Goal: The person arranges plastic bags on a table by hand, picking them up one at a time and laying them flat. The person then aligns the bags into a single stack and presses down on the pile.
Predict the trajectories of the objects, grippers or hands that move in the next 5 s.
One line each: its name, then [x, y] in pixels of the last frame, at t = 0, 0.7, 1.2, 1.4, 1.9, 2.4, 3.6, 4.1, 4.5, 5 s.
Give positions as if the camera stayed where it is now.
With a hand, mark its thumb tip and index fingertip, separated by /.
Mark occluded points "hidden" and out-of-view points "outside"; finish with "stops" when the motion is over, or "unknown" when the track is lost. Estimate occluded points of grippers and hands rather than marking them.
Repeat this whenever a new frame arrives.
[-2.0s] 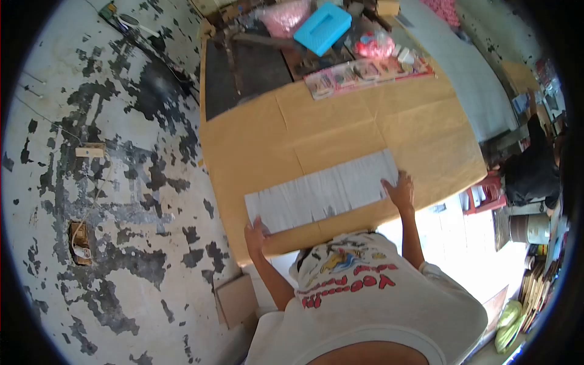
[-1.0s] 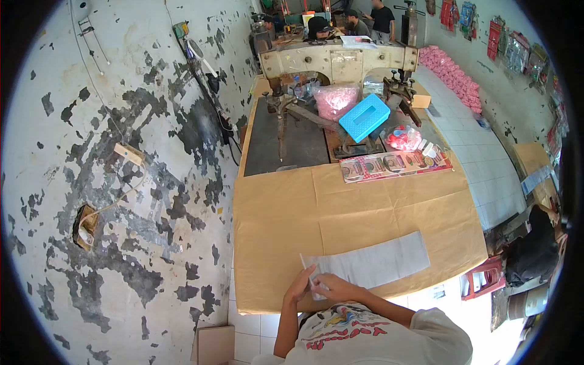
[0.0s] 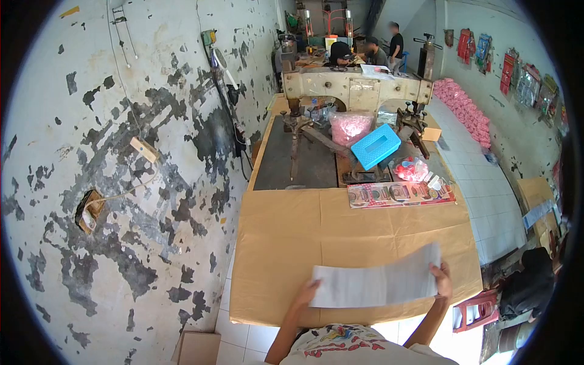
stack of long clear plastic bags: [379, 284] [361, 284] [355, 289] [356, 288] [342, 287] [401, 273] [349, 276] [364, 277] [315, 287] [306, 289]
left hand: [320, 281]/[322, 281] [306, 287]/[313, 290] [302, 290]/[304, 290] [299, 290]/[300, 291] [284, 280]/[284, 280] [349, 289]/[359, 283] [290, 290]/[291, 291] [323, 291]/[325, 295] [258, 287]/[270, 281] [240, 286]/[235, 284]
right hand: [431, 268]/[428, 257] [306, 301]/[309, 290] [398, 272]/[405, 264] [380, 284]/[385, 273] [399, 277]/[412, 268] [385, 270]/[390, 258] [403, 273]/[419, 267] [385, 260]/[385, 265] [337, 279]/[337, 271] [367, 285]/[377, 272]

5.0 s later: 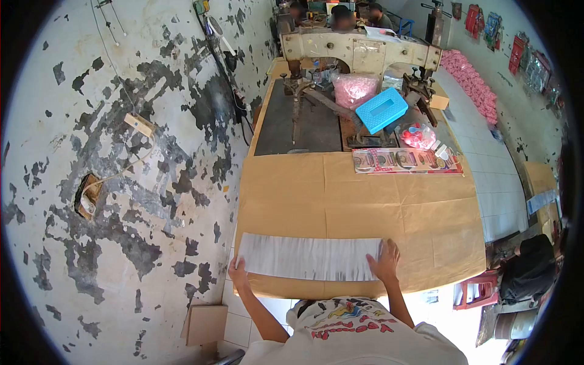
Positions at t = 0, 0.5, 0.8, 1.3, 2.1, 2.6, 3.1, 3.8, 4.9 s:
stack of long clear plastic bags: [310, 258] [309, 258] [298, 261] [348, 254] [367, 228] stops
left hand: [243, 257]/[239, 256] [240, 258]/[241, 258] [241, 258]/[241, 259] [264, 261]/[268, 263] [313, 245]/[318, 252] [312, 234]/[300, 233] [311, 234]/[302, 236] [308, 236]/[302, 240] [262, 245]/[244, 242]
right hand: [372, 256]/[383, 242] [370, 251]/[381, 248] [355, 254]/[355, 266] [412, 238]/[409, 236] [322, 274]/[322, 262] [346, 247]/[355, 230] [455, 244]/[461, 241] [476, 260]/[480, 263] [447, 241]/[460, 237]

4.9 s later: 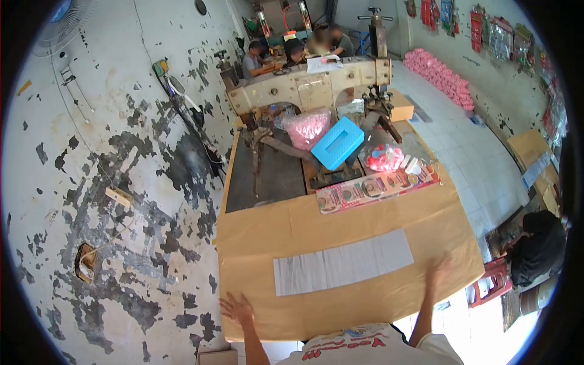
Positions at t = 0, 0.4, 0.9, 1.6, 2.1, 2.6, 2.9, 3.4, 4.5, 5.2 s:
stack of long clear plastic bags: [344, 265] [344, 265] [344, 265] [344, 263] [404, 272] [367, 292] [342, 297] [332, 296] [379, 278] [315, 284]
left hand: [242, 296]/[226, 294] [242, 296]/[227, 294] [276, 292]/[265, 286] [280, 279]/[275, 283] [297, 287]/[298, 285] [306, 298]/[308, 300] [276, 303]/[280, 306] [268, 300]/[271, 307] [333, 283]/[340, 293] [263, 285]/[270, 293]
right hand: [432, 259]/[447, 251] [392, 255]/[402, 244] [404, 256]/[415, 250] [401, 256]/[410, 251] [422, 274]/[420, 267] [324, 319]/[325, 310] [384, 283]/[393, 268] [396, 282]/[409, 271] [338, 298]/[346, 291] [483, 235]/[485, 233]

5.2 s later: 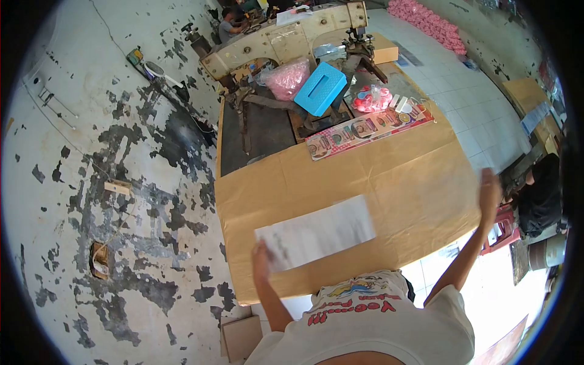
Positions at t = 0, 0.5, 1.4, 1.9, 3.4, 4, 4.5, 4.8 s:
stack of long clear plastic bags: [316, 234] [296, 242] [334, 232] [352, 213] [292, 252] [280, 255] [276, 236] [312, 231]
left hand: [262, 240]/[270, 248] [247, 249]/[254, 258] [268, 248]/[273, 256] [301, 232]/[304, 234] [319, 242]/[304, 234] [320, 227]/[322, 228] [217, 252]/[223, 248] [245, 249]/[250, 255]
right hand: [484, 174]/[486, 171] [356, 226]/[360, 220] [388, 214]/[400, 204] [354, 221]/[354, 223] [355, 232]/[355, 225] [341, 237]/[346, 227] [444, 185]/[448, 181] [410, 197]/[410, 194]

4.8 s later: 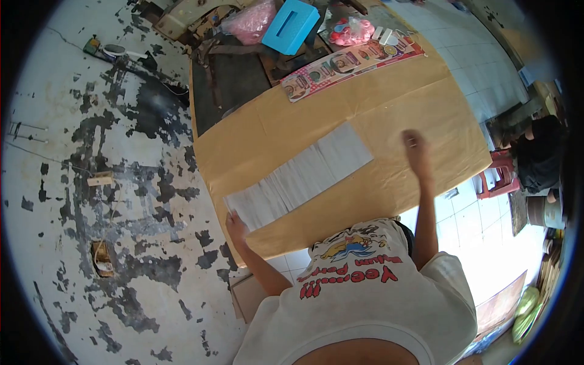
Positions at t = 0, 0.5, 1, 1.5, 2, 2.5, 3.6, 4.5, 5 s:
stack of long clear plastic bags: [300, 179] [301, 179] [351, 162] [346, 174] [311, 189] [287, 200] [280, 190] [232, 208] [283, 191]
left hand: [233, 210]/[239, 215] [240, 213]/[243, 215] [300, 180]/[299, 180] [302, 190]/[311, 193] [256, 207]/[260, 206] [224, 223]/[218, 224] [245, 194]/[251, 200] [195, 221]/[199, 222] [207, 206]/[212, 212]
right hand: [404, 136]/[404, 133] [363, 159]/[371, 146] [361, 140]/[368, 148] [324, 210]/[321, 189] [365, 161]/[369, 156] [369, 166]/[374, 153] [358, 171]/[359, 157] [410, 145]/[418, 130] [398, 141]/[400, 134]

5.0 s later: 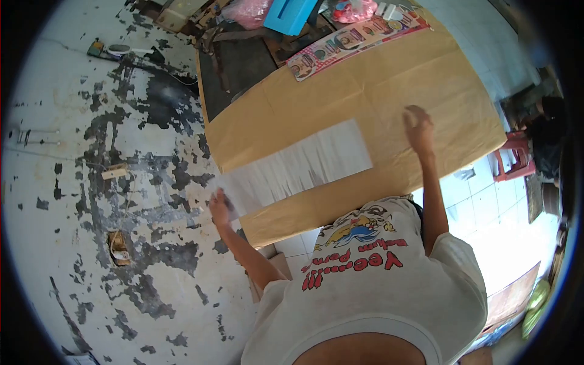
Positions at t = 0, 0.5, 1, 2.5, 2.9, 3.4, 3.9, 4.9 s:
stack of long clear plastic bags: [294, 170] [294, 174] [304, 165] [283, 192] [308, 175] [401, 117] [367, 126] [298, 183]
left hand: [218, 188]/[224, 194] [272, 190]/[254, 182] [316, 146]/[325, 152] [230, 214]/[237, 214] [257, 190]/[266, 187] [336, 167]/[350, 153] [310, 152]/[333, 151] [346, 171]/[329, 160]
right hand: [407, 114]/[409, 107] [347, 155]/[353, 148] [325, 174]/[321, 161] [328, 166]/[332, 153] [348, 141]/[357, 131] [371, 101]/[380, 108] [330, 169]/[336, 147] [359, 161]/[363, 152]

